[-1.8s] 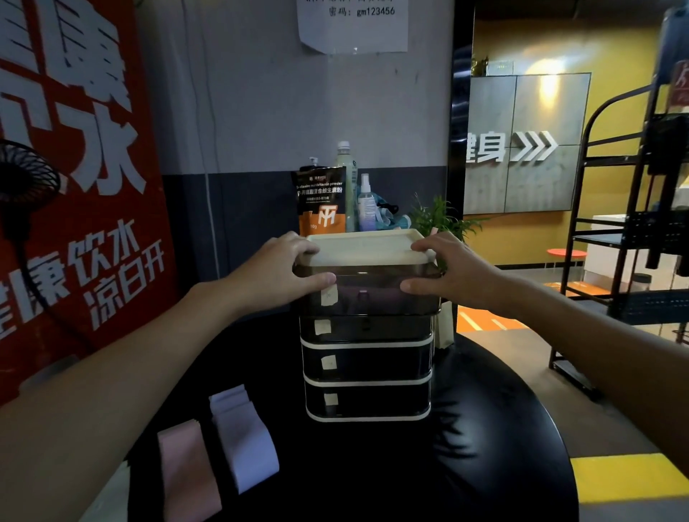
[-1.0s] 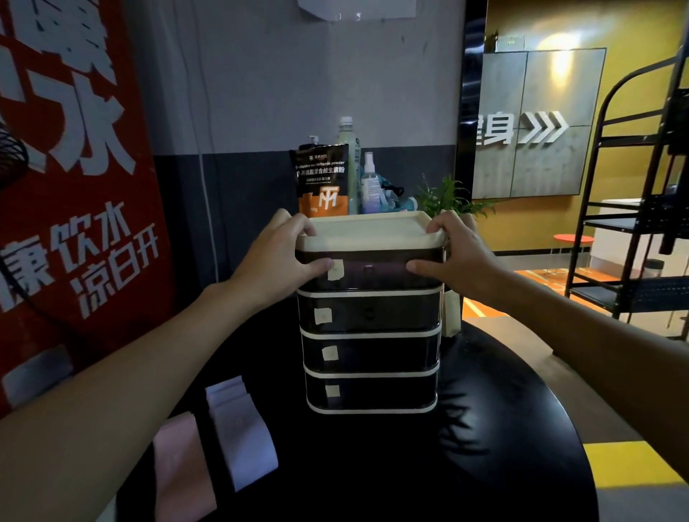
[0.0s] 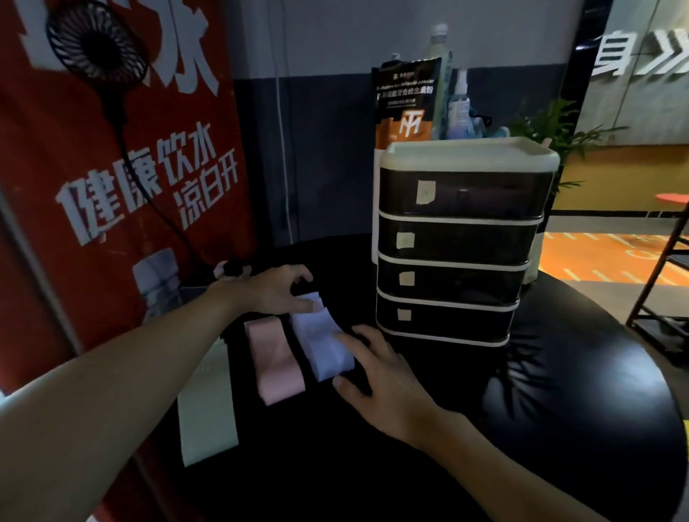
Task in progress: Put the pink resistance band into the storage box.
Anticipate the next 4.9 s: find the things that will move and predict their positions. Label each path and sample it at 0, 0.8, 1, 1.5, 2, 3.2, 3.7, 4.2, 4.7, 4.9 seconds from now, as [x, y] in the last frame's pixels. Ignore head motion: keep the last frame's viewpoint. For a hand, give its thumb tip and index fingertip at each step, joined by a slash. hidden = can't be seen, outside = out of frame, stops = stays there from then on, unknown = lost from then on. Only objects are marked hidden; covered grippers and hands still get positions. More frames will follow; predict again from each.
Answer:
pink resistance band bundle: [273, 358] [273, 358] [273, 358] [274, 362] [274, 357] [479, 379] [476, 387] [474, 389] [474, 390] [475, 403]
left hand: [319, 304]/[314, 281] [320, 319]/[305, 299] [307, 312]/[289, 285] [273, 348]/[269, 313] [277, 339]/[276, 320] [442, 376]/[443, 348] [442, 398]/[437, 360] [436, 395]/[436, 364] [434, 386]/[438, 365] [429, 387]/[423, 344]
right hand: [335, 375]/[333, 330] [333, 381]/[329, 334] [332, 379]/[331, 330] [282, 425]/[282, 369] [284, 425]/[283, 369] [519, 398]/[518, 371] [513, 408]/[514, 377] [516, 404]/[509, 369] [519, 398]/[517, 373] [518, 393]/[514, 374]

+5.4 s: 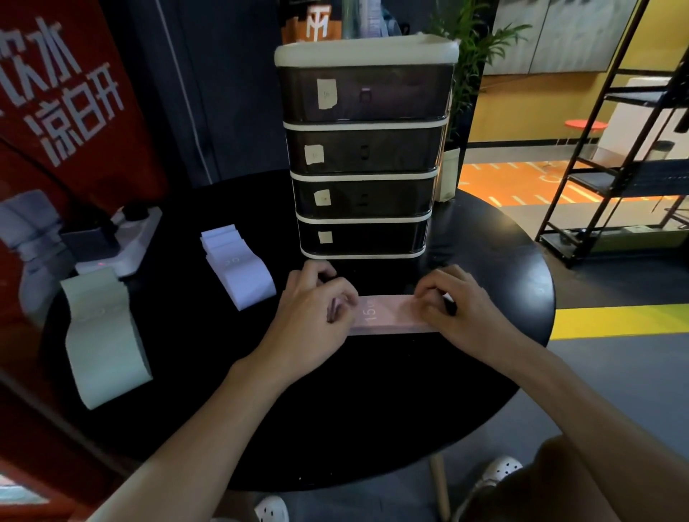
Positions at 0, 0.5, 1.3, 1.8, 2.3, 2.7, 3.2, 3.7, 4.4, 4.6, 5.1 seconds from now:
smoky translucent drawer with small label: [365, 151] [365, 151] [364, 151] [365, 159] [370, 175] [370, 181] stops
left hand: [348, 308]/[358, 306] [319, 189]/[305, 163] [325, 168]/[302, 138] [313, 182]/[284, 147] [304, 193]/[271, 149] [319, 248]/[315, 231] [349, 306]/[358, 293] [351, 325]/[358, 306] [359, 324]/[358, 293] [356, 326]/[360, 301] [350, 324]/[355, 297]
right hand: [418, 308]/[416, 299] [428, 184]/[436, 164] [415, 169]/[432, 129] [427, 176]/[444, 138] [441, 195]/[458, 149] [441, 244]/[446, 217] [423, 304]/[421, 289] [429, 320]/[434, 302] [424, 323]/[421, 290] [421, 320]/[419, 292] [422, 317]/[426, 294]

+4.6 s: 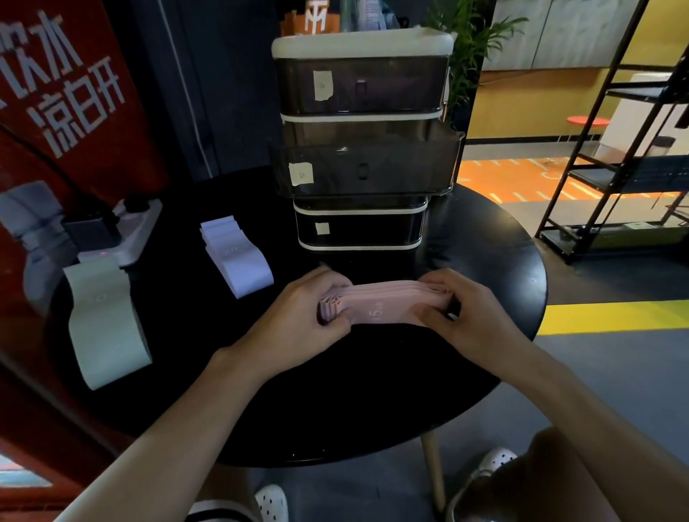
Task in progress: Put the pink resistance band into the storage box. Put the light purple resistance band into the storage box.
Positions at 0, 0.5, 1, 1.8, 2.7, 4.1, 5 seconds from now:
smoky translucent drawer with small label: [363, 171] [363, 171] [363, 171] [363, 171] [363, 171] [359, 151] [345, 144]
pink resistance band bundle: [382, 302] [380, 299] [379, 299] [381, 106] [362, 142] [359, 131] hidden
left hand: [351, 313]/[355, 289] [345, 311]/[350, 285] [345, 315]/[349, 283] [323, 128]/[318, 77] [323, 154]/[326, 144] [311, 156]/[307, 112] [302, 143]/[268, 98]
right hand: [415, 308]/[413, 281] [415, 305]/[419, 282] [422, 307]/[409, 265] [447, 112]/[447, 67] [403, 150]/[401, 136] [418, 146]/[418, 107] [395, 133]/[419, 113]

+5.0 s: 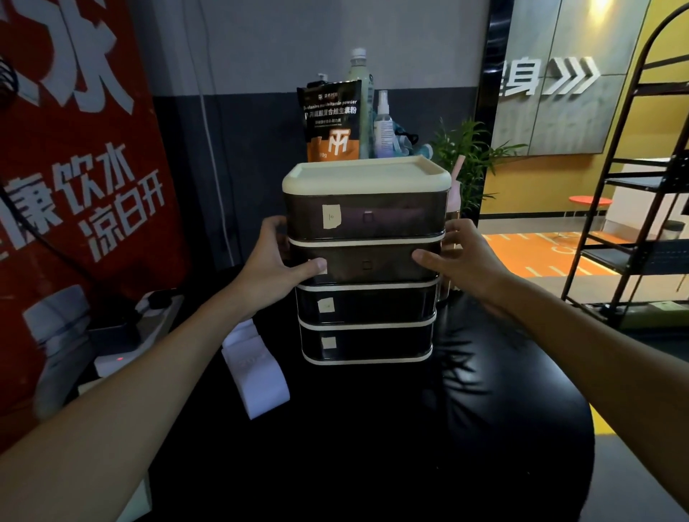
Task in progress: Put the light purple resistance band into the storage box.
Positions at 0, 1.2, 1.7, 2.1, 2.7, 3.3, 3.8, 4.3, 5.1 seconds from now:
light purple resistance band bundle: [255, 369] [248, 367] [251, 365] [252, 362] [294, 347] [390, 407] [390, 412] [387, 412] [386, 420]
left hand: [325, 259]/[295, 219] [239, 342]/[232, 314] [247, 351]/[243, 334] [255, 342]/[253, 323] [284, 321]/[272, 290] [358, 428]/[354, 392] [367, 441]/[358, 382] [365, 444]/[360, 391] [360, 445]/[355, 401]
right hand: [414, 249]/[436, 230] [250, 430]/[249, 366] [249, 430]/[250, 369] [250, 429]/[249, 369] [316, 388]/[322, 351] [419, 424]/[429, 363] [410, 442]/[424, 358] [411, 441]/[418, 371] [415, 441]/[421, 404]

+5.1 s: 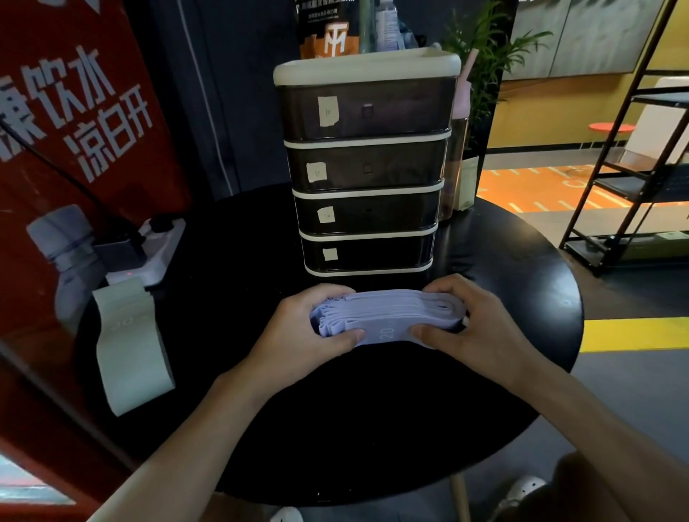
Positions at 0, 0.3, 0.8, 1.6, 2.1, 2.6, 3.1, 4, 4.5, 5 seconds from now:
smoky translucent drawer with small label: [367, 213] [367, 213] [367, 213] [367, 213] [367, 213] [367, 213] [364, 207] [368, 232] [371, 246] [371, 246]
light purple resistance band bundle: [386, 316] [385, 319] [383, 322] [394, 331] [396, 330] [396, 329] [396, 329] [396, 329] [396, 329] [381, 330]
left hand: [361, 335]/[356, 299] [360, 341]/[362, 288] [360, 336]/[364, 292] [364, 316]/[376, 304] [355, 304]/[369, 307] [319, 253]/[303, 234] [329, 235]/[301, 208] [318, 244]/[292, 214] [305, 267]/[293, 255] [353, 299]/[361, 304]
right hand: [413, 331]/[420, 299] [410, 335]/[412, 283] [411, 328]/[397, 293] [422, 303]/[413, 303] [426, 304]/[415, 302] [431, 250]/[432, 232] [411, 229]/[416, 202] [425, 258]/[432, 219] [435, 280]/[445, 240] [397, 314]/[387, 299]

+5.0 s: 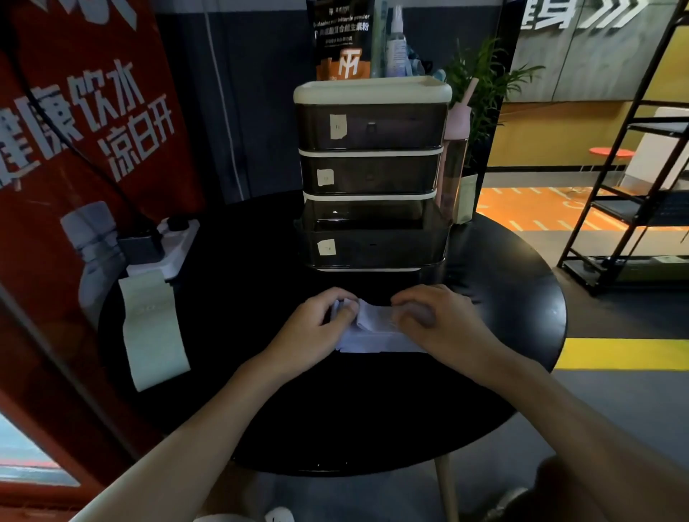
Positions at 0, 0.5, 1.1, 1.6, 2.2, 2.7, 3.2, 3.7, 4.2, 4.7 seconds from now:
light purple resistance band bundle: [380, 327] [389, 328] [394, 350] [396, 332] [389, 331] [385, 332] [384, 330] [395, 207] [379, 213] [380, 219]
left hand: [356, 298]/[363, 304] [368, 312]/[365, 296] [376, 358]/[382, 310] [368, 339]/[384, 296] [367, 340]/[355, 303] [367, 337]/[358, 303] [358, 338]/[353, 302] [367, 216]/[356, 175] [359, 227]/[352, 204] [355, 220]/[353, 201]
right hand: [395, 313]/[386, 299] [407, 319]/[413, 305] [411, 357]/[409, 320] [403, 349]/[408, 303] [412, 344]/[416, 304] [412, 346]/[416, 300] [416, 338]/[420, 301] [432, 215]/[443, 177] [397, 220]/[402, 196] [398, 228]/[403, 207]

